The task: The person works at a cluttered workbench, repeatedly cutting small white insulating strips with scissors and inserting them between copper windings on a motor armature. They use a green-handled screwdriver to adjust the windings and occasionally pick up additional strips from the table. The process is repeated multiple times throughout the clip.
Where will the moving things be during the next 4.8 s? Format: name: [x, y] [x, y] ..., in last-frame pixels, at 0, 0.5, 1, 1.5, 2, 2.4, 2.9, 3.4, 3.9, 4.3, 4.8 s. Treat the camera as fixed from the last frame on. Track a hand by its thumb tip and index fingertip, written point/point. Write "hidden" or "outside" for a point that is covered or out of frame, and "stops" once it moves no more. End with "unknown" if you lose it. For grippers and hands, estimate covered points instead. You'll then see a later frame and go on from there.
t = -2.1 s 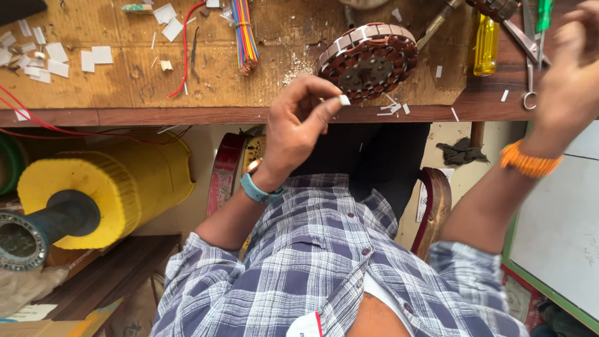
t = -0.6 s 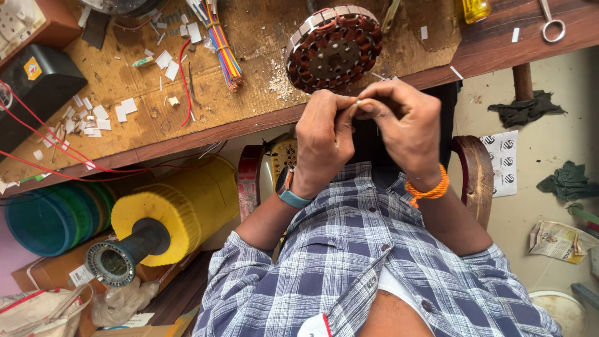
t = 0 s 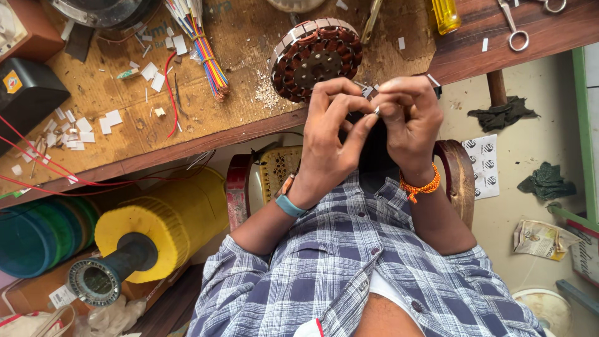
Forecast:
copper-wound motor armature with shaft: [316, 61] [316, 61] [316, 61] [316, 61] [316, 61] [316, 61] [328, 64] [324, 89] [320, 89] [313, 92] [322, 86]
small white insulating strip: [377, 110] [355, 123] [349, 120] [341, 116] [343, 120] [360, 92] [386, 51] [352, 86] [340, 90] [329, 93] [339, 89]
left hand: [367, 121]/[363, 109] [349, 123]/[349, 119] [343, 121]/[343, 121] [341, 118]/[336, 117] [340, 134]/[341, 113] [348, 135]/[341, 131] [337, 51]/[321, 10] [333, 102]/[328, 47] [334, 101]/[334, 61] [332, 106]/[327, 66] [330, 96]/[327, 66]
right hand: [382, 106]/[386, 92] [356, 122]/[363, 116] [349, 121]/[358, 116] [344, 112]/[350, 107] [351, 117]/[351, 110] [359, 128]/[355, 127] [389, 46]/[395, 34] [357, 75]/[363, 77] [346, 85]/[350, 86] [342, 90]/[343, 90] [349, 86]/[351, 87]

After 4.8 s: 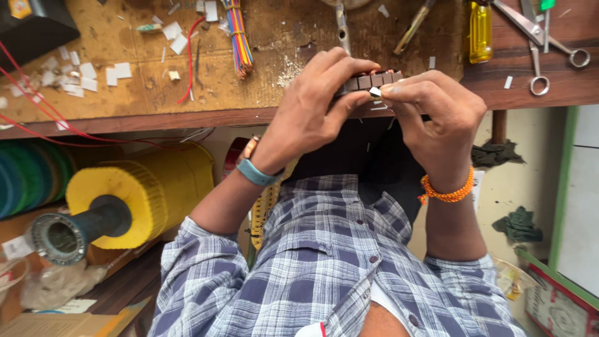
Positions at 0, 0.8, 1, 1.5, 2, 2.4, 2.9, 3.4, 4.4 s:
copper-wound motor armature with shaft: [358, 85] [350, 86] [347, 89] [354, 88] [358, 85] [352, 96] [342, 109] [345, 112] [356, 115]
small white insulating strip: [375, 92] [365, 93] [369, 92] [369, 92] [373, 89] [360, 105] [348, 119] [351, 122] hidden
left hand: [364, 97]/[370, 66] [353, 100]/[360, 65] [363, 105]/[361, 66] [364, 98]/[363, 69] [367, 95]/[363, 65] [358, 114]/[357, 81] [354, 127]/[333, 81] [356, 125]/[337, 95] [366, 125]/[348, 98]
right hand: [386, 91]/[390, 92] [383, 95]/[373, 92] [379, 91]/[383, 92] [378, 92]/[382, 89] [383, 93]/[374, 86] [359, 107]/[368, 86] [352, 123]/[358, 93] [349, 124]/[358, 96] [369, 131]/[376, 96]

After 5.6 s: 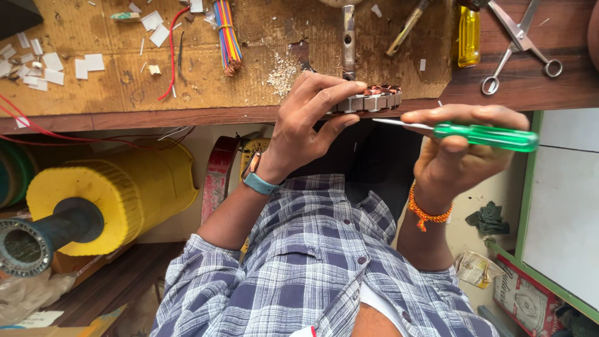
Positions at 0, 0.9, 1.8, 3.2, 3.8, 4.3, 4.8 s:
copper-wound motor armature with shaft: [358, 100] [350, 106] [354, 116] [355, 90] [359, 84] stops
green-handled screwdriver: [459, 134] [428, 125] [447, 121] [474, 86] [484, 135] [527, 106] [483, 89]
left hand: [358, 121]/[358, 84] [362, 120]/[360, 87] [367, 134]/[372, 102] [362, 108]/[375, 65] [373, 96]/[376, 55] [362, 96]/[357, 61] [363, 96]/[363, 66]
right hand: [461, 142]/[485, 104] [410, 137]/[417, 106] [434, 131]/[438, 97] [455, 92]/[441, 70] [426, 112]/[432, 93] [489, 91]/[469, 69] [468, 88]/[453, 65]

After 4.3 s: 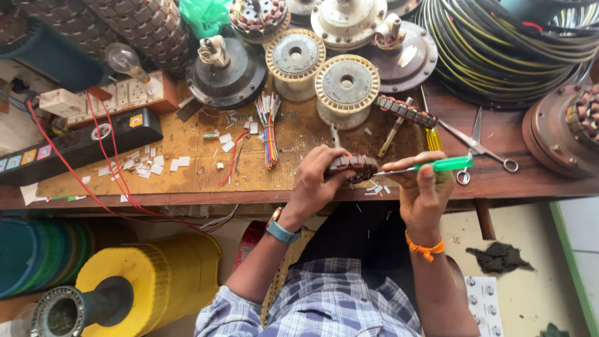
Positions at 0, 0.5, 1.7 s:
green-handled screwdriver: [435, 166] [422, 164] [456, 152]
left hand: [356, 174]/[349, 152] [359, 177]/[356, 158] [361, 168]/[364, 143]
right hand: [427, 167]/[417, 157] [417, 166]/[412, 157] [430, 148]/[436, 145]

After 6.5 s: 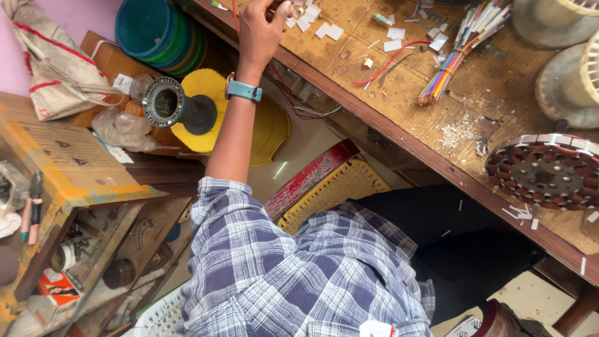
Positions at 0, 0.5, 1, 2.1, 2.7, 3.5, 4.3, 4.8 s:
left hand: [289, 6]/[288, 6] [333, 36]/[336, 28] [410, 94]/[420, 99] [527, 145]/[526, 140] [552, 146]/[548, 144] [539, 174]/[535, 174] [520, 227]/[531, 222] [585, 218]/outside

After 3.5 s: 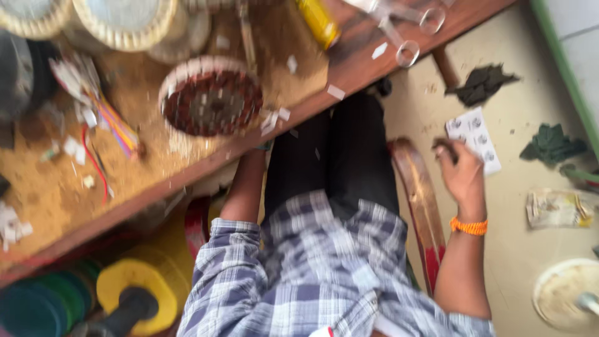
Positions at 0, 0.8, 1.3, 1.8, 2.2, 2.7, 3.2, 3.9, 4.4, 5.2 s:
steel scissors: hidden [304, 95] [304, 95] [381, 26] [385, 49] [387, 101] [267, 170] [261, 173] [276, 159] [318, 180]
white insulating paper piece: hidden hidden hidden hidden [236, 161] [261, 160] [260, 143] [265, 143] [258, 142] [288, 177]
left hand: [295, 78]/[296, 78] [268, 199]/[262, 192] [253, 173]/[249, 168] [217, 152]/[220, 144] [228, 157]/[234, 148] [247, 153]/[252, 145] [252, 135]/[256, 134] [253, 137]/[258, 131] [245, 132]/[250, 129] [280, 185]/[263, 140]
right hand: [438, 147]/[436, 138] [299, 184]/[294, 176] [262, 169]/[268, 162] [427, 54]/[437, 37] [418, 96]/[434, 47] [387, 144]/[392, 105] [300, 235]/[289, 189] [304, 242]/[296, 192] [313, 220]/[313, 196] [292, 183]/[305, 160]

